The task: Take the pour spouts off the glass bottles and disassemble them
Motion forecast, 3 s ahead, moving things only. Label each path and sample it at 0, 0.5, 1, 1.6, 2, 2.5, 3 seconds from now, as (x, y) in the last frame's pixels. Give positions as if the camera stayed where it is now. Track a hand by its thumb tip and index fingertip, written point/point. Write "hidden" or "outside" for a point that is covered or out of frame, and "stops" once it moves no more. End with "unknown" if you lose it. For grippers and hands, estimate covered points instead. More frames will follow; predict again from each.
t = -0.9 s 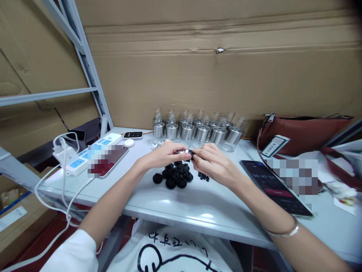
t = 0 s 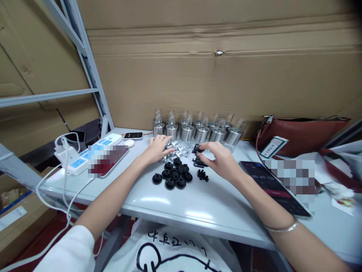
black plastic spout piece: (197, 149) (193, 151) (193, 153) (191, 155) stops
smartphone with red screen: (111, 161) (109, 162) (97, 176) stops
white charging cable: (72, 201) (90, 180) (72, 199) (74, 204) (65, 241) hidden hidden
left hand: (173, 149)/(172, 138) (92, 176)/(85, 174) (80, 189)/(79, 197) (81, 198)/(78, 207) (80, 228)/(76, 230) (97, 196)/(89, 180) (104, 210)/(104, 197)
right hand: (199, 153)/(199, 152) (195, 156)/(195, 155) (197, 157)/(194, 158) (195, 158)/(193, 158) stops

